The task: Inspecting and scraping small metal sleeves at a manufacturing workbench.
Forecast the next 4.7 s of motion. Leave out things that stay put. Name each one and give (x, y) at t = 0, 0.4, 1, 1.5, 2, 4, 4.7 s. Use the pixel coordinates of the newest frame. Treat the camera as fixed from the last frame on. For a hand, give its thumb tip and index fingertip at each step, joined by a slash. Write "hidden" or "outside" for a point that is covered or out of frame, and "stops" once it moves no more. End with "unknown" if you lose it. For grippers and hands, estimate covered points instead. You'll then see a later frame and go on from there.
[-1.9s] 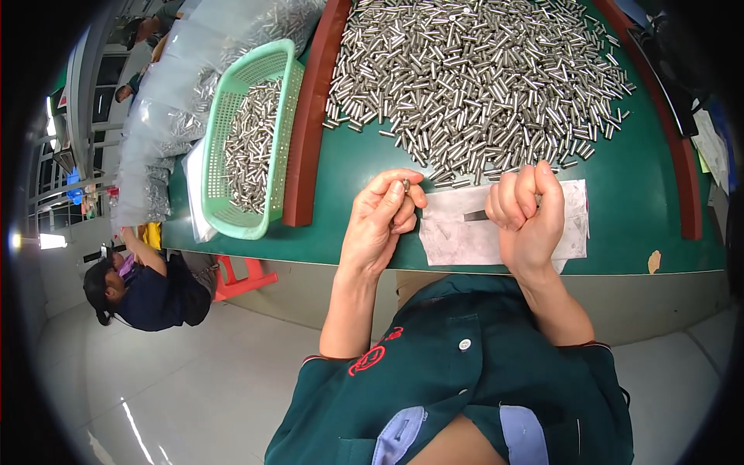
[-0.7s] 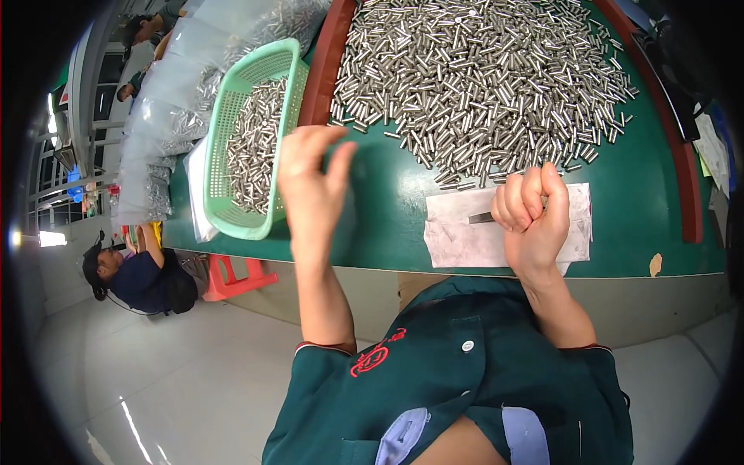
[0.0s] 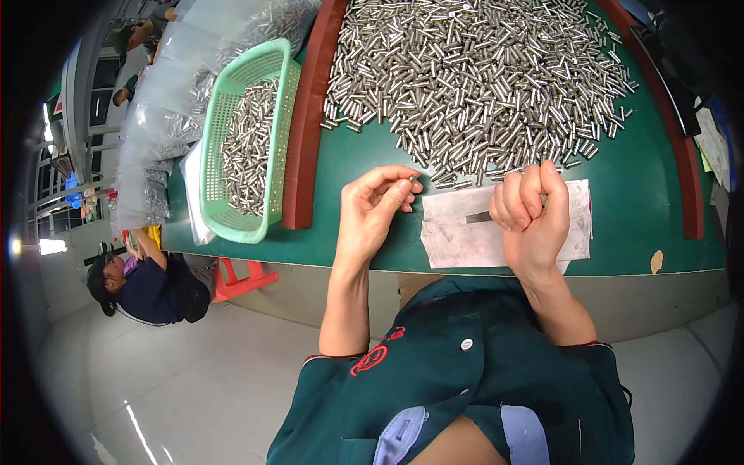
left hand: (409, 181)/(415, 174) (407, 183)/(415, 174) (399, 179)/(418, 169) (442, 200)/(433, 190) (447, 191)/(441, 185) (444, 213)/(444, 209) (456, 219)/(454, 214)

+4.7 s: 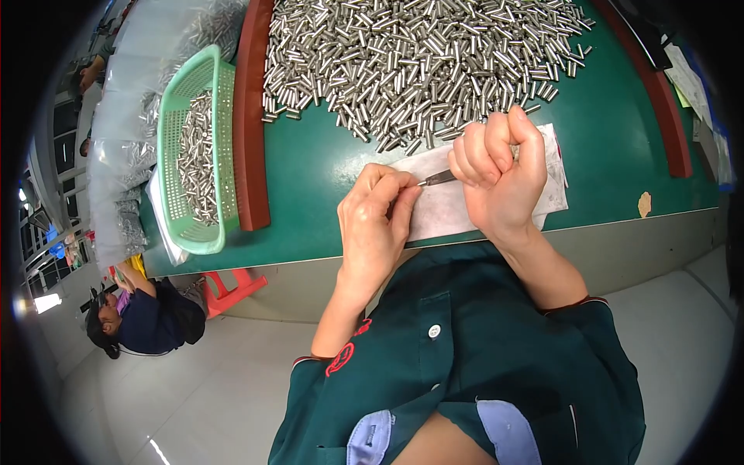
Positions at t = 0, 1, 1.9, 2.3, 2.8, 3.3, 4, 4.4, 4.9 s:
flat metal scraper blade: (442, 178) (432, 182) (437, 178) (436, 179) (437, 179) (437, 178) (437, 178) (426, 184) (432, 183)
small metal sleeve: hidden hidden hidden (382, 169) (378, 170) (420, 183) (418, 185) (420, 184) (374, 174)
left hand: (413, 189)/(409, 184) (411, 187)/(406, 183) (386, 153)/(380, 153) (379, 173)/(385, 163) (375, 171)/(385, 162) (418, 190)/(407, 189) (415, 188)/(408, 190) (417, 190)/(409, 192) (363, 167)/(382, 169)
right hand: (516, 107)/(509, 163) (489, 120)/(487, 176) (503, 108)/(496, 167) (503, 109)/(498, 166) (503, 107)/(498, 165) (509, 106)/(502, 163) (504, 103)/(501, 165) (472, 129)/(473, 181) (488, 107)/(490, 169)

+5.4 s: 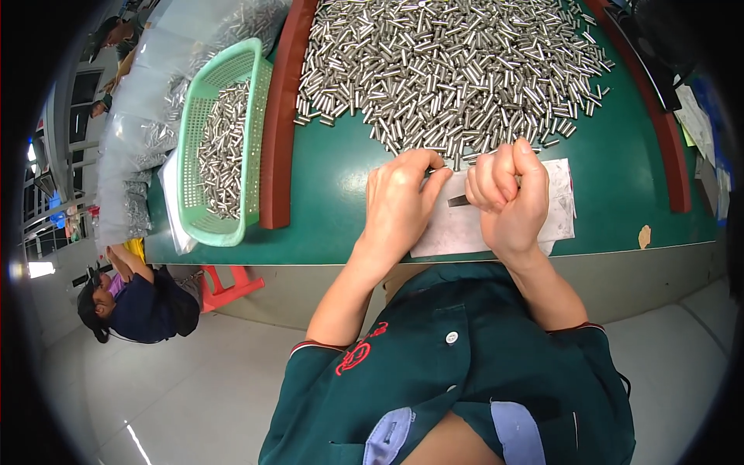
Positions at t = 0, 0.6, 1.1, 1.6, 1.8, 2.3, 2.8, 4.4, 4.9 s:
small metal sleeve: hidden (428, 197) (426, 255) hidden hidden hidden (441, 252) hidden hidden
left hand: (443, 174)/(435, 168) (422, 201)/(418, 196) (378, 169)/(396, 177) (341, 314)/(355, 301) (421, 271)/(416, 272) (450, 247)/(447, 229) (440, 264)/(430, 249) (424, 218)/(425, 215) (420, 212)/(424, 208)
right hand: (524, 139)/(514, 193) (522, 141)/(512, 195) (522, 139)/(516, 193) (526, 137)/(523, 191) (540, 125)/(527, 183) stops

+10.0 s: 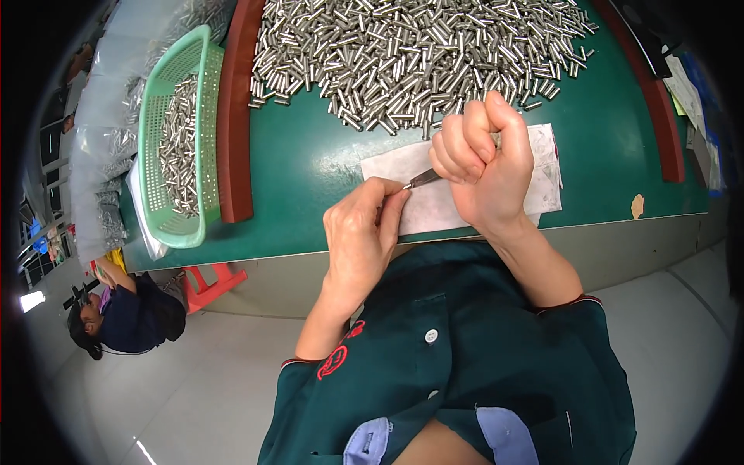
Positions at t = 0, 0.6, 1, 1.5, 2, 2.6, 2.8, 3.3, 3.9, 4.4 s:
flat metal scraper blade: (425, 178) (425, 180) (411, 191) (421, 185) stops
small metal sleeve: (406, 187) (408, 186) (406, 186) (372, 176) hidden hidden hidden hidden hidden hidden
small metal sleeve: hidden hidden hidden hidden hidden (374, 145) (376, 149) (348, 157) (346, 172) hidden
left hand: (401, 194)/(393, 196) (402, 193)/(395, 197) (403, 191)/(395, 199) (363, 172)/(383, 168) (335, 129)/(342, 145) (368, 156)/(360, 154) (370, 159)/(365, 155) (345, 153)/(359, 157) (337, 148)/(363, 154) (355, 131)/(345, 137)
right hand: (490, 94)/(492, 154) (488, 95)/(490, 157) (439, 132)/(449, 191) (481, 101)/(479, 167) stops

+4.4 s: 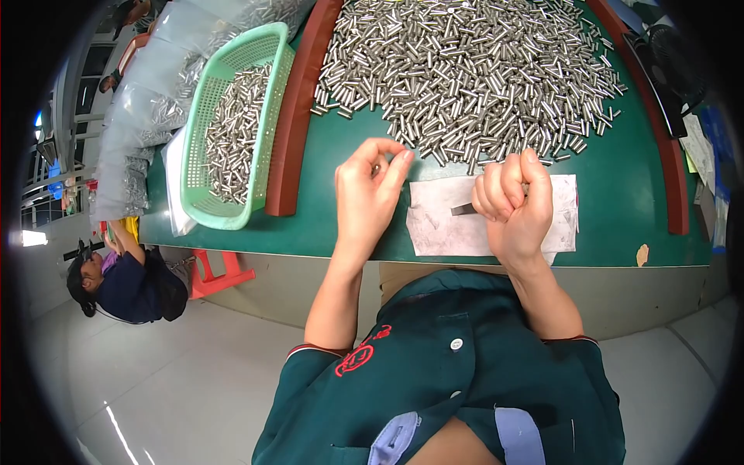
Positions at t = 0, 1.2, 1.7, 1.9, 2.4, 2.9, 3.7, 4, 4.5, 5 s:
small metal sleeve: hidden (424, 175) (404, 181) (407, 183) (441, 205) (445, 206) (446, 206) (433, 196) (428, 192) hidden
left hand: (409, 155)/(398, 159) (417, 178)/(415, 176) (398, 174)/(415, 178) (405, 178)/(419, 180) (439, 211)/(430, 206) (438, 211)/(432, 211) (440, 211)/(433, 212) (428, 195)/(439, 194) (421, 186)/(445, 186) (193, 163)/(206, 156)

